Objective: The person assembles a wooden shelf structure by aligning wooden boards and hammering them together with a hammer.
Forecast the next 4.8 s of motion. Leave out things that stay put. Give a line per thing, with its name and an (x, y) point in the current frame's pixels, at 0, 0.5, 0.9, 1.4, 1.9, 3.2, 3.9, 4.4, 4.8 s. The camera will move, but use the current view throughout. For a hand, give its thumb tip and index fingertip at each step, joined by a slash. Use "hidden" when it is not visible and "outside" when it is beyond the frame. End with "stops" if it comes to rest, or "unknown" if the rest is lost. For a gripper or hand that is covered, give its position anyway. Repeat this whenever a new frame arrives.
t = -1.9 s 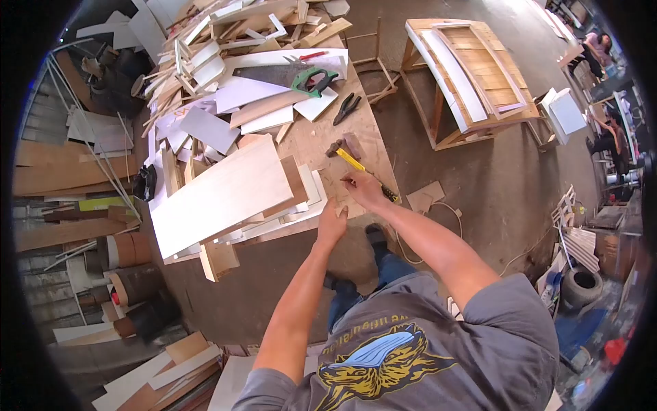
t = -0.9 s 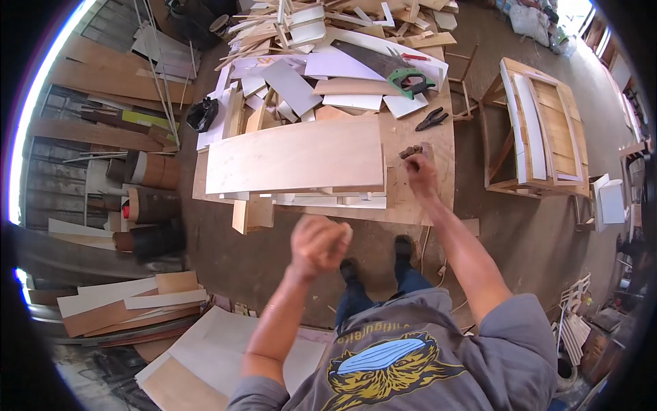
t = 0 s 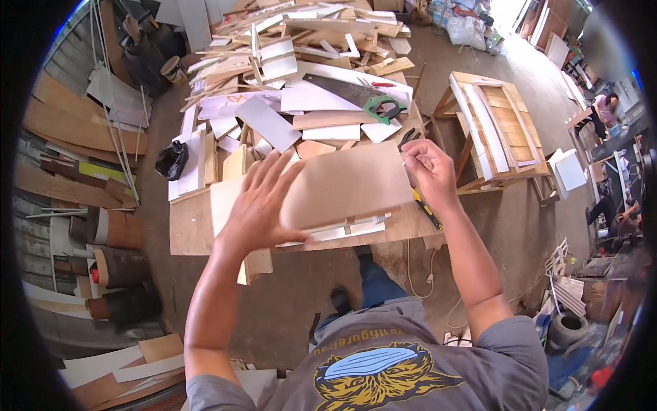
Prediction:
long plywood board: (313, 192) (314, 213) (312, 209) (311, 197) (307, 189) (303, 191) (306, 193) (307, 193) (307, 199)
small nail: hidden hidden (374, 143) (393, 135) hidden hidden hidden hidden hidden
left hand: (311, 238)/(298, 161) (211, 201)/(204, 196) (217, 193)/(222, 195) (208, 191)/(198, 180) (194, 225)/(207, 205) (213, 218)/(229, 203) (212, 218)/(227, 207) (213, 217)/(229, 206) (185, 228)/(184, 211)
right hand: (405, 160)/(407, 156) (384, 141)/(386, 136) (383, 137)/(385, 135) (398, 130)/(400, 131) (423, 164)/(420, 165) (414, 213)/(418, 191) (410, 213)/(416, 190) (411, 217)/(416, 193) (422, 216)/(420, 214)

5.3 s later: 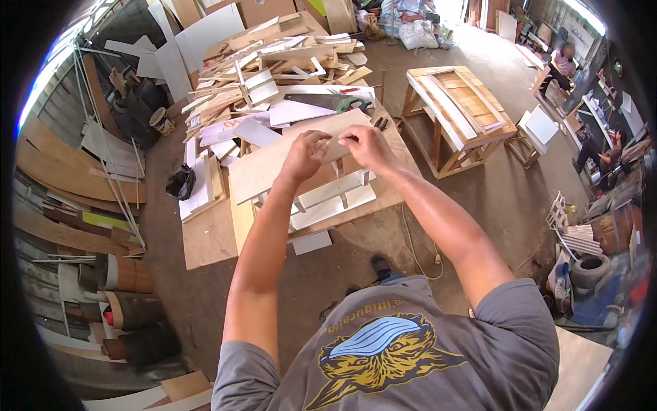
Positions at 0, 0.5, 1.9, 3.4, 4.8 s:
long plywood board: (293, 159) (293, 156) (312, 148) (300, 153) (304, 155)
yellow-handled hammer: (394, 167) (394, 167) (389, 162) (371, 146) (375, 141)
left hand: (327, 147)/(327, 139) (336, 155)/(333, 147) (335, 150)/(331, 146) (338, 153)/(333, 149) (323, 143)/(315, 129)
right hand: (341, 141)/(342, 139) (341, 143)/(337, 142) (396, 172)/(400, 170) (395, 161)/(387, 140) (398, 157)/(390, 136)

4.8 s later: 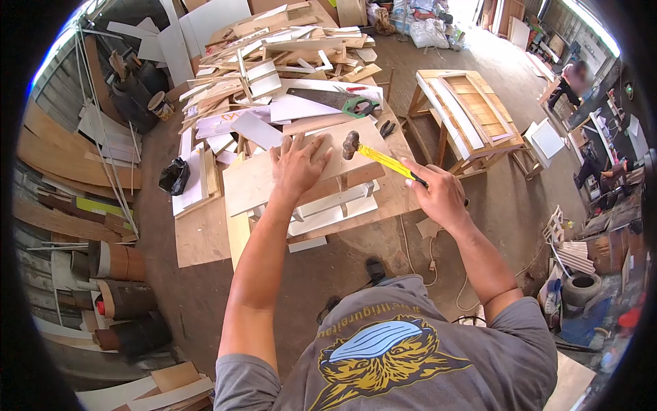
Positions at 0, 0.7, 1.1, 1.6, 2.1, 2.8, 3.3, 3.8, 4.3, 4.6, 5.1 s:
yellow-handled hammer: (388, 162) (389, 158) (389, 157) (379, 162) (377, 159) (376, 162) (374, 168) (377, 158) (374, 164) stops
left hand: (328, 155)/(319, 137) (331, 190)/(327, 145) (329, 187)/(328, 148) stops
right hand: (411, 182)/(405, 158) (409, 178)/(405, 155) (411, 179)/(407, 156) (405, 182)/(397, 160) (409, 177)/(395, 155) (404, 183)/(393, 159) (403, 186)/(391, 164) (403, 180)/(394, 155) (402, 182)/(391, 159) stops

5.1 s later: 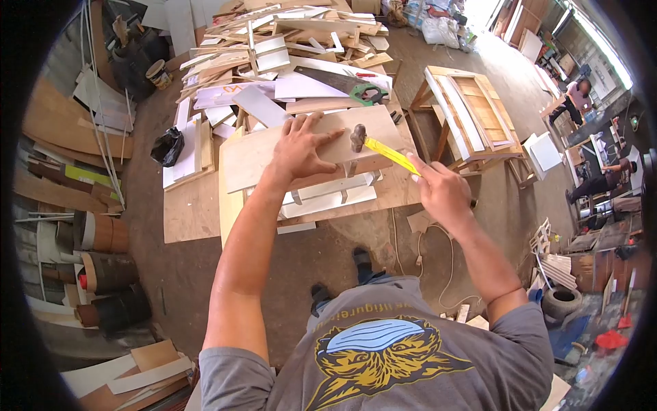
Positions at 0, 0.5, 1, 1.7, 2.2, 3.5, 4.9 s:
long plywood board: (312, 148) (312, 148) (311, 148) (313, 147) (341, 136) (332, 137) (314, 143)
yellow-handled hammer: (393, 155) (382, 168) (368, 184) (431, 171) (440, 131) (431, 171) (431, 171)
left hand: (330, 169)/(340, 132) (331, 169)/(341, 132) (332, 169)/(341, 132) (337, 169)/(340, 131) (350, 138)/(341, 117) (336, 129)/(330, 113) (342, 134)/(342, 127)
right hand: (420, 181)/(411, 155) (420, 183)/(411, 158) (421, 183)/(413, 157) (433, 182)/(439, 161) (410, 178)/(413, 174) (393, 135)/(392, 136) (354, 123)/(351, 123)

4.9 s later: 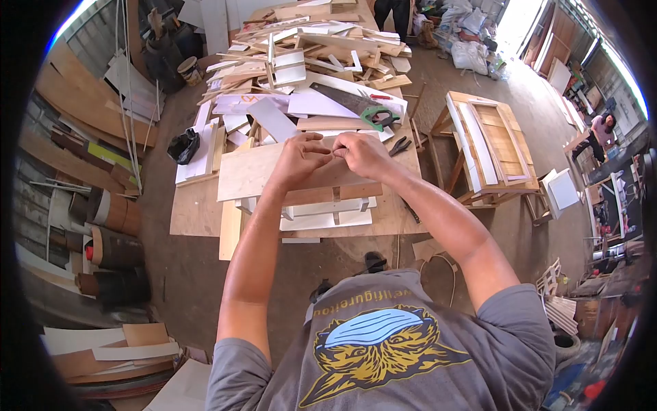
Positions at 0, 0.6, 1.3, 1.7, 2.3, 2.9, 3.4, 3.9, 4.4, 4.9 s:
yellow-handled hammer: (408, 208) (408, 208) (408, 208) (408, 208) (395, 184) (402, 172) (385, 151) (372, 157) stops
left hand: (328, 160)/(329, 152) (326, 163)/(328, 156) (323, 161)/(327, 154) (326, 165)/(328, 157) (337, 162)/(333, 157) (337, 164)/(330, 150) (333, 167)/(325, 137) (333, 165)/(323, 135) (334, 165)/(322, 136) (317, 154)/(309, 135)
right hand: (339, 150)/(337, 150) (341, 153)/(337, 150) (341, 157)/(336, 153) (349, 142)/(349, 133) (400, 208)/(410, 202) (409, 191)/(414, 187) (413, 181)/(410, 155) (410, 186)/(397, 162) (409, 183)/(396, 160) (408, 189)/(396, 165)

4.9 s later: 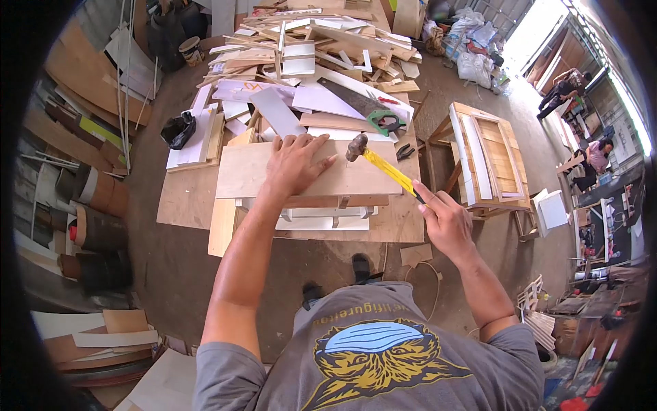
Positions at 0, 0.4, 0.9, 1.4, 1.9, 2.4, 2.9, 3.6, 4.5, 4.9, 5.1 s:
long plywood board: (308, 167) (307, 169) (307, 169) (307, 168) (305, 169) (306, 169) (305, 169) (321, 170) (333, 165) (332, 165) (326, 169)
yellow-handled hammer: (391, 172) (391, 170) (386, 177) (396, 170) (386, 172) (385, 174) (383, 176) (418, 171) (392, 191) stops
left hand: (331, 158)/(323, 137) (331, 159)/(323, 137) (331, 160)/(323, 137) (332, 159)/(323, 137) (331, 160)/(322, 138) (331, 159)/(324, 136) (331, 159)/(322, 137) (348, 165)/(326, 136) (347, 164)/(323, 137) (340, 155)/(317, 130) (322, 191)/(290, 141)
right hand: (423, 207)/(416, 181) (422, 208)/(414, 182) (418, 213)/(410, 187) (420, 212)/(414, 186) (417, 211)/(409, 186) (418, 209)/(409, 183) (417, 211)/(406, 185) (425, 200)/(432, 186) (380, 198)/(380, 195) (370, 194)/(370, 192) (373, 196)/(371, 192)

